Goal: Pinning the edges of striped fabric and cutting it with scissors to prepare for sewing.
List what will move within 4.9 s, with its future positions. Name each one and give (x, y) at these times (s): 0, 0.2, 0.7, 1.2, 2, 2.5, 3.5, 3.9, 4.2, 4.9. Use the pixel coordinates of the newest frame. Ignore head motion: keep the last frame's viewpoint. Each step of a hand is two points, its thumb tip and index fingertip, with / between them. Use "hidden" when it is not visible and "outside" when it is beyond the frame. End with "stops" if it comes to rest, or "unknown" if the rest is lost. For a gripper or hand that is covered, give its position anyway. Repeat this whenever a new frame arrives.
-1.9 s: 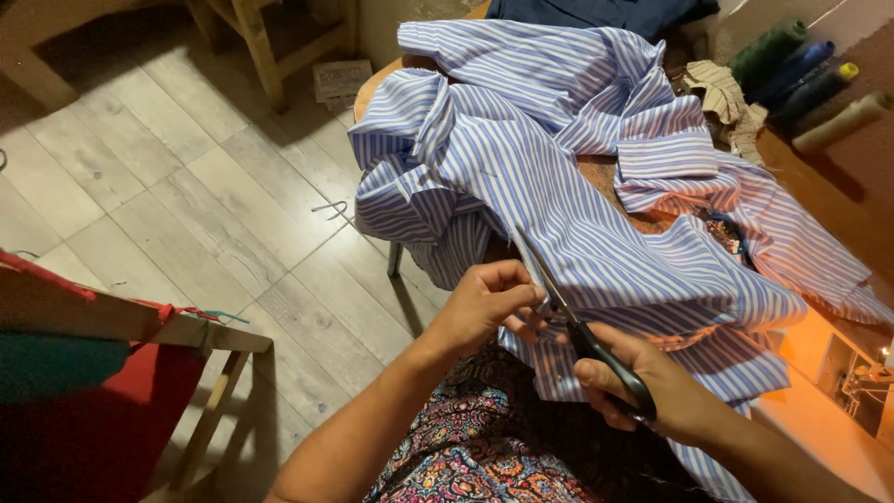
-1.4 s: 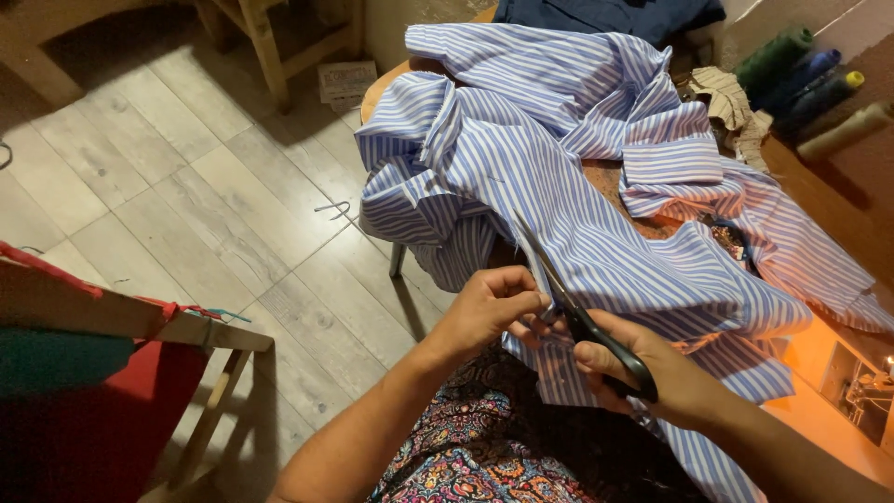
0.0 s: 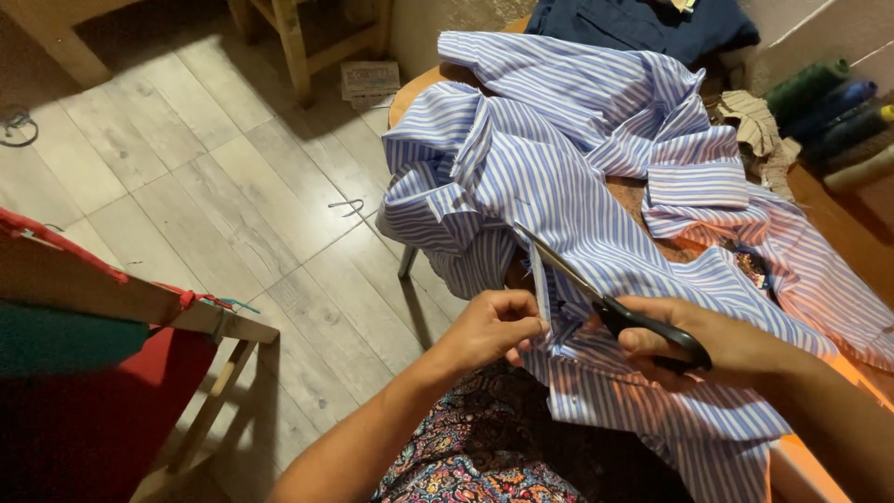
black-handled scissors: (609, 307) (599, 294) (602, 286) (593, 279) (570, 270) (563, 268) (565, 277) stops
blue and white striped shirt: (601, 238) (596, 233) (591, 225) (589, 222) (582, 219) stops
left hand: (548, 324)/(539, 335) (546, 330)/(536, 341) (542, 328)/(533, 339) (527, 336)/(520, 343) (532, 344)/(523, 351) (532, 348)/(520, 353) (471, 227)/(470, 234) (469, 207)/(474, 218) (470, 207)/(453, 212) (475, 211)/(478, 216)
right hand: (618, 337)/(607, 346) (614, 325)/(612, 336) (620, 316)/(587, 315) (613, 308)/(578, 308) (590, 297)/(555, 292) (585, 297)/(549, 291) (591, 310)/(562, 304) (594, 311)/(560, 303) (596, 313)/(567, 305) (592, 313)/(566, 308)

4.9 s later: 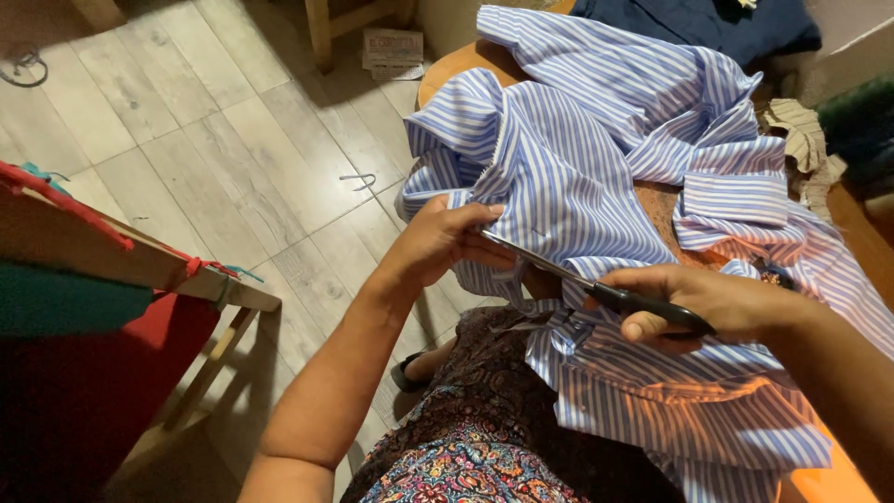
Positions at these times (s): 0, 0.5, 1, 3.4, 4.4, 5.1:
black-handled scissors: (596, 291) (591, 289) (584, 338) outside hidden hidden
blue and white striped shirt: (612, 224) (614, 223) (610, 226) (636, 271) (638, 283) (673, 295)
left hand: (507, 210)/(507, 214) (510, 212)/(516, 216) (504, 208)/(501, 227) (526, 361)/(529, 321) (570, 350)/(579, 339) (648, 400)/(635, 401)
right hand: (621, 331)/(590, 320) (614, 331)/(591, 319) (613, 412)/(580, 349) outside outside (723, 428)/(760, 374)

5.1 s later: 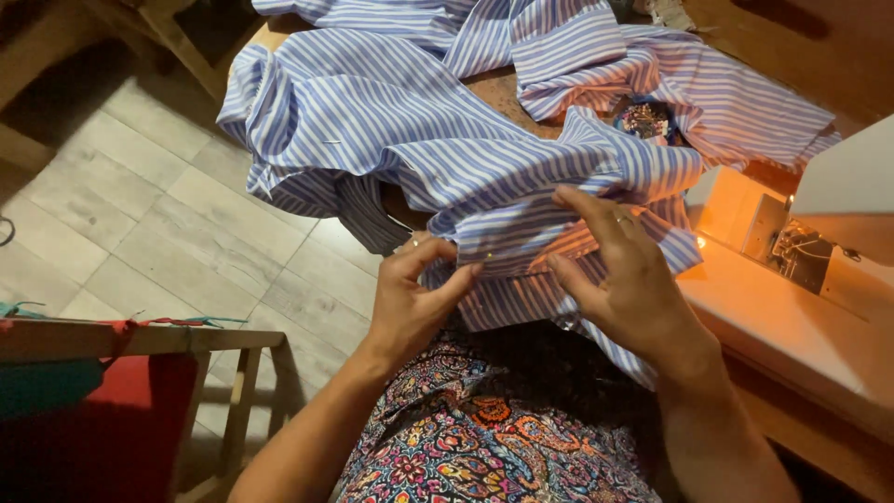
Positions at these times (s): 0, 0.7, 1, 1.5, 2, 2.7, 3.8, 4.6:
left hand: (477, 264)/(467, 270) (507, 300)/(500, 278) (500, 305)/(511, 281) (522, 302)/(534, 281) (538, 264)/(533, 257) (539, 264)/(536, 260) (546, 252)/(539, 251) (555, 261)/(544, 202)
right hand: (550, 259)/(558, 194) (551, 257)/(547, 234) (523, 302)/(544, 261) (550, 299)/(567, 281) (552, 260)/(546, 246) (582, 246)/(566, 244) (550, 241)/(546, 248) (577, 239)/(579, 238)

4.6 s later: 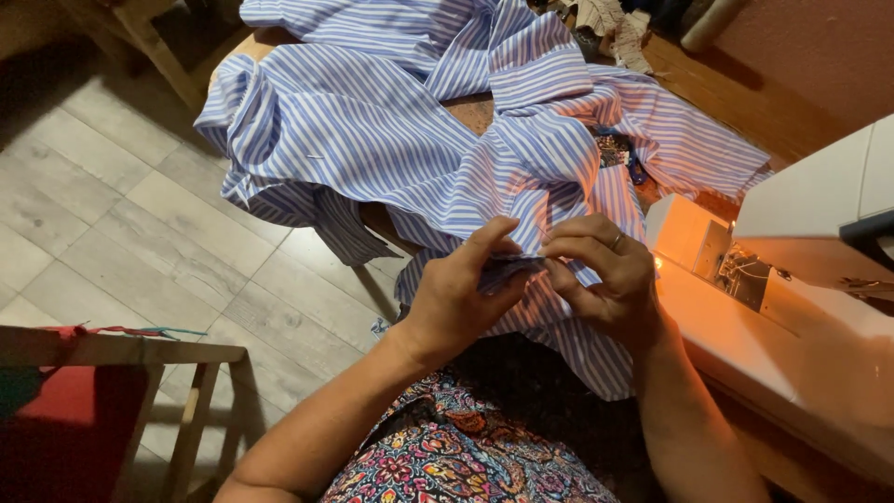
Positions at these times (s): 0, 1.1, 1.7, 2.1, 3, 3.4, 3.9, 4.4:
black-handled scissors: hidden hidden outside outside (750, 368) (638, 300) (628, 295) (627, 295)
blue and white striped shirt: (472, 168) (493, 159) (581, 186) (544, 180) (523, 172) stops
left hand: (525, 277)/(516, 221) (560, 272)/(557, 250) (584, 269)/(584, 263) (588, 268)/(592, 265) (585, 263)/(590, 259) (572, 269)/(582, 268) stops
right hand: (545, 256)/(546, 255) (571, 257)/(575, 255) (840, 389)/(842, 372) outside (785, 475)/(837, 434) (624, 366)/(677, 331) (622, 348)/(660, 305) (617, 349)/(660, 313)

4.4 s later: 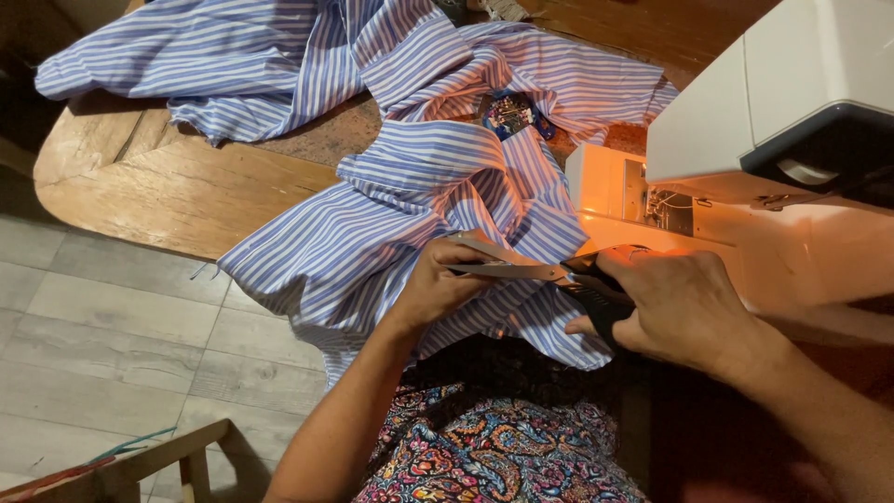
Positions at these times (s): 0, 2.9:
left hand: (503, 275)/(510, 268) (494, 265)/(502, 247)
right hand: (572, 329)/(603, 276) outside

